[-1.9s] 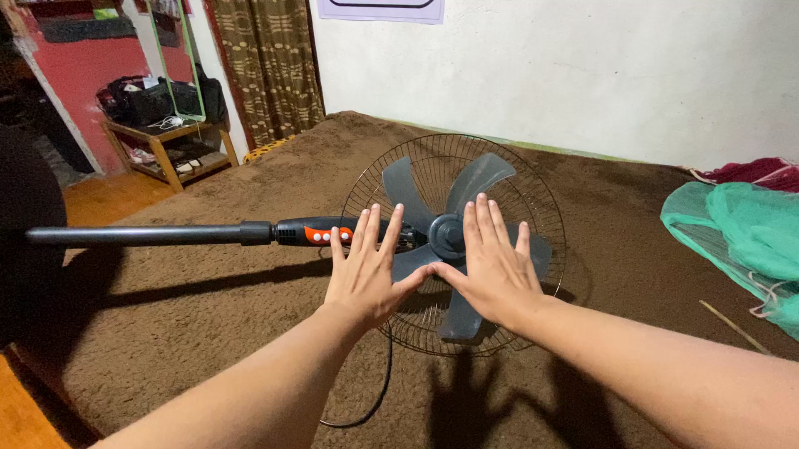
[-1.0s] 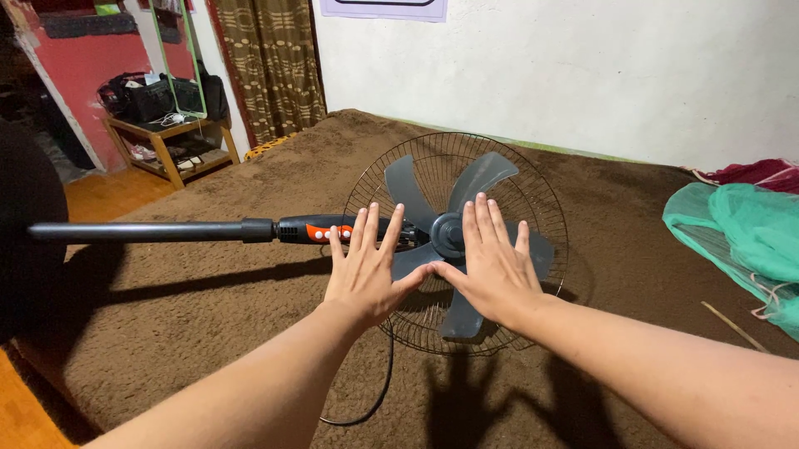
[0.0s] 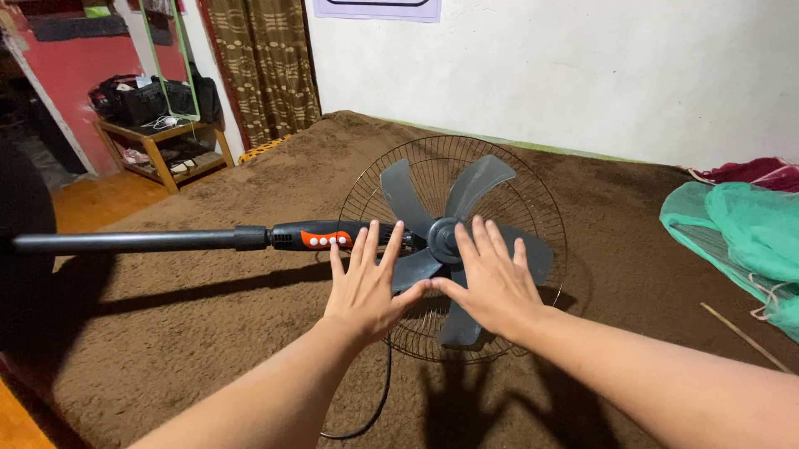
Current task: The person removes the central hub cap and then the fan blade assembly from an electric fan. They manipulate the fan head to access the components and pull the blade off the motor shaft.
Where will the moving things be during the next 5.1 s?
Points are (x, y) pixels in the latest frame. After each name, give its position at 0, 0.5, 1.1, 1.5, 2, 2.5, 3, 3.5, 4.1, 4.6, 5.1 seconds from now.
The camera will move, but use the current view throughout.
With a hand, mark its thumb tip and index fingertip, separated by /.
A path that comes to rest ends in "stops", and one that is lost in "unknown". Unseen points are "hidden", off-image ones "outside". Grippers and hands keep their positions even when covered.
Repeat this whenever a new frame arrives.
black pedestal fan with wire guard: (326, 237) (326, 237) (326, 237) (313, 233) (317, 238) (319, 242) (334, 261) (329, 291) stops
gray five-blade fan rotor: (446, 221) (446, 221) (426, 224) (417, 223) (420, 232) (424, 232) (450, 240) (465, 296) (459, 306) (458, 303) (465, 296)
round gray hub cap: (449, 239) (449, 239) (440, 243) (435, 239) (440, 248) (440, 250) (457, 265) (460, 281) (460, 291) stops
left hand: (431, 283)/(396, 220) (399, 301)/(384, 306) (367, 270)/(374, 293) (383, 272)/(390, 300) (381, 288)/(390, 304) (413, 299)/(391, 263) (436, 294)/(411, 323) (445, 295)/(434, 310) (453, 308)/(436, 324) (452, 310)/(437, 328) (449, 320)/(428, 340)
right hand: (433, 284)/(465, 225) (477, 279)/(490, 266) (465, 298)/(467, 296) (454, 300)/(449, 301) (463, 285)/(495, 277) (473, 300)/(467, 308) (510, 312)/(501, 326) (507, 304)/(504, 322) (466, 280)/(484, 278) (445, 294)/(462, 272) (448, 308)/(453, 284)

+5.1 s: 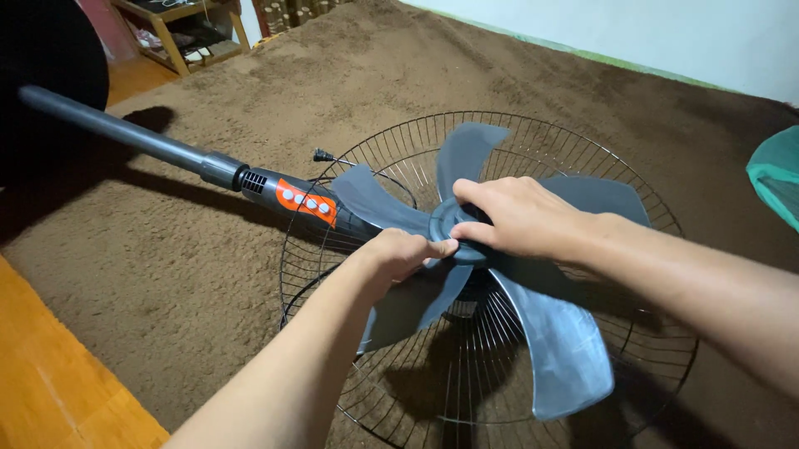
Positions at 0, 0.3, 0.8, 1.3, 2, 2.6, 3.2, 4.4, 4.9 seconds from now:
left hand: (456, 248)/(429, 267) (451, 250)/(430, 269) (455, 252)/(447, 265) (459, 250)/(440, 264) (459, 247)/(442, 263) (462, 246)/(441, 260) (460, 248)/(436, 263) (454, 235)/(450, 253) (455, 237)/(447, 255)
right hand: (455, 236)/(466, 209) (462, 243)/(448, 205) (443, 228)/(473, 206) (473, 237)/(471, 205) (489, 245)/(496, 213) (505, 230)/(487, 194) (493, 232)/(488, 213) (458, 227)/(476, 202) (465, 226)/(466, 200)

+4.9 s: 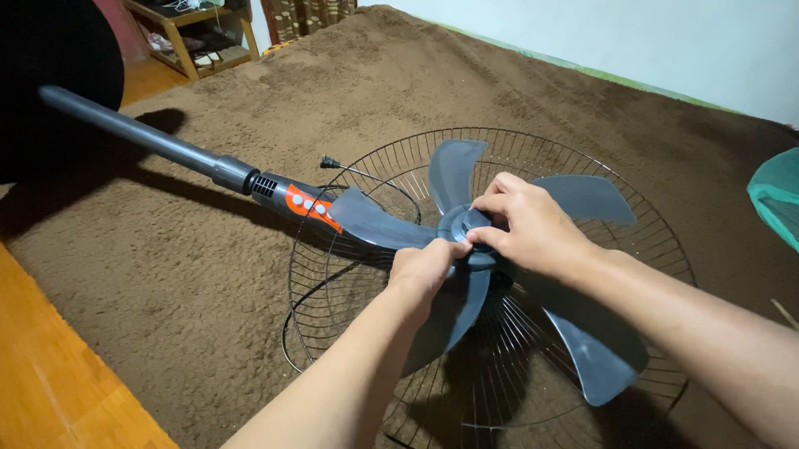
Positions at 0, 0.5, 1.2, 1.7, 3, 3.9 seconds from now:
gray five-blade fan rotor: (473, 248) (482, 246) (480, 259) (474, 266) (482, 250) (481, 245)
left hand: (463, 248)/(453, 265) (444, 262)/(420, 255) (480, 255)/(468, 213) (482, 262)/(463, 226) (445, 234)/(415, 276) (467, 230)/(469, 251)
right hand: (473, 238)/(475, 212) (481, 249)/(487, 213) (482, 264)/(491, 220) (484, 265)/(489, 223) (486, 254)/(498, 215) (464, 214)/(511, 228)

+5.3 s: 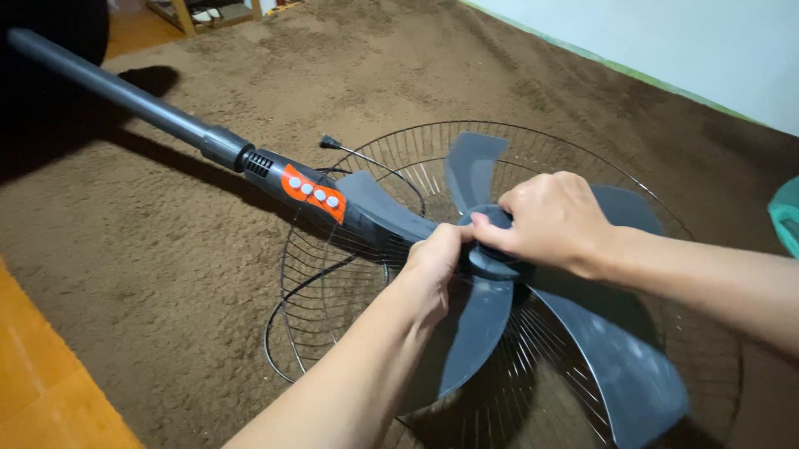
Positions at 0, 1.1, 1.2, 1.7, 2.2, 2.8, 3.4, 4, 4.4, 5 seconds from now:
round gray hub cap: (494, 226) (499, 228) (498, 223) (503, 235) (499, 231) (507, 233) (510, 227) (511, 236) (508, 234) (504, 236)
left hand: (477, 230)/(486, 241) (473, 221)/(482, 238) (476, 220)/(481, 240) (470, 230)/(485, 248) (479, 236)/(483, 249) (483, 239)/(485, 256) (480, 237)/(489, 254) (477, 235)/(484, 259) (475, 235)/(485, 260) (465, 233)/(480, 253)
right hand: (478, 224)/(517, 224) (488, 234)/(523, 229) (488, 229)/(520, 222) (503, 246)/(502, 210) (484, 238)/(516, 221) (513, 224)/(509, 215) (511, 238)/(505, 212) (501, 229)/(507, 200) (496, 244)/(497, 214) (502, 242)/(498, 208)

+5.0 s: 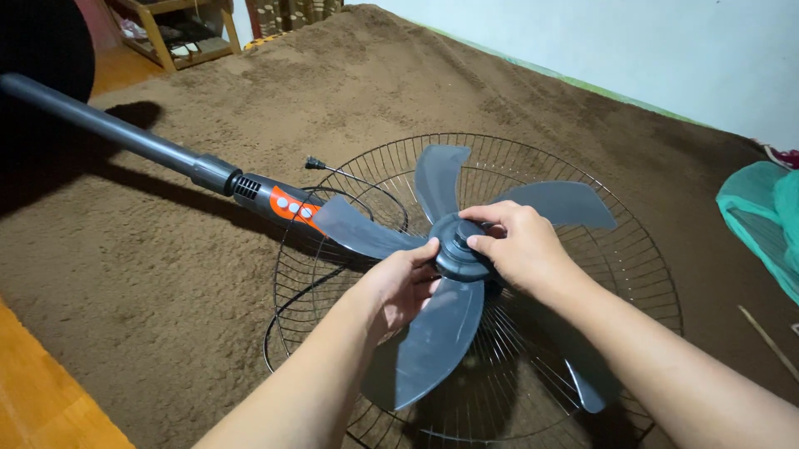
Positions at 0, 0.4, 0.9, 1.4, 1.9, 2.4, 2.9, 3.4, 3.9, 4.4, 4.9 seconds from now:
right hand: (467, 243)/(463, 214) (464, 250)/(466, 217) (464, 237)/(475, 210) (469, 239)/(461, 219) (485, 255)/(459, 237) (472, 259)/(456, 228) (457, 253)/(474, 223) (469, 259)/(459, 234) (455, 251)/(480, 229) (489, 258)/(458, 224) (470, 226)/(506, 225)

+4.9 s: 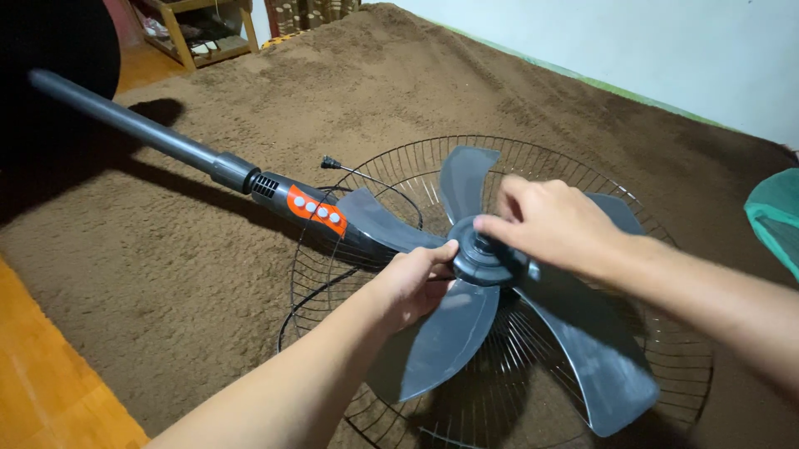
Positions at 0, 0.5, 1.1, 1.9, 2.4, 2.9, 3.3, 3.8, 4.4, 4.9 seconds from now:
gray five-blade fan rotor: (484, 259) (485, 259) (484, 258) (484, 258) (482, 257) (481, 252) (482, 250) (482, 250) (467, 240) (467, 243)
round gray hub cap: (488, 243) (490, 240) (489, 239) (489, 240) (490, 237) (498, 235) (550, 222) (585, 272) (717, 325) (632, 388)
left hand: (454, 242)/(468, 261) (452, 241)/(464, 260) (454, 241)/(466, 260) (452, 239)/(465, 258) (452, 240)/(465, 258) (452, 238)/(463, 257) (451, 242)/(465, 264) (451, 243)/(470, 266) (436, 231)/(443, 247) (443, 230)/(443, 254)
right hand: (486, 228)/(523, 227) (497, 215)/(514, 222) (480, 258)/(475, 221) (493, 235)/(514, 230) (486, 245)/(495, 219) (498, 214)/(513, 226) (568, 223)/(520, 224) (616, 267)/(540, 265) (739, 332)/(719, 331) (719, 447)/(686, 442)

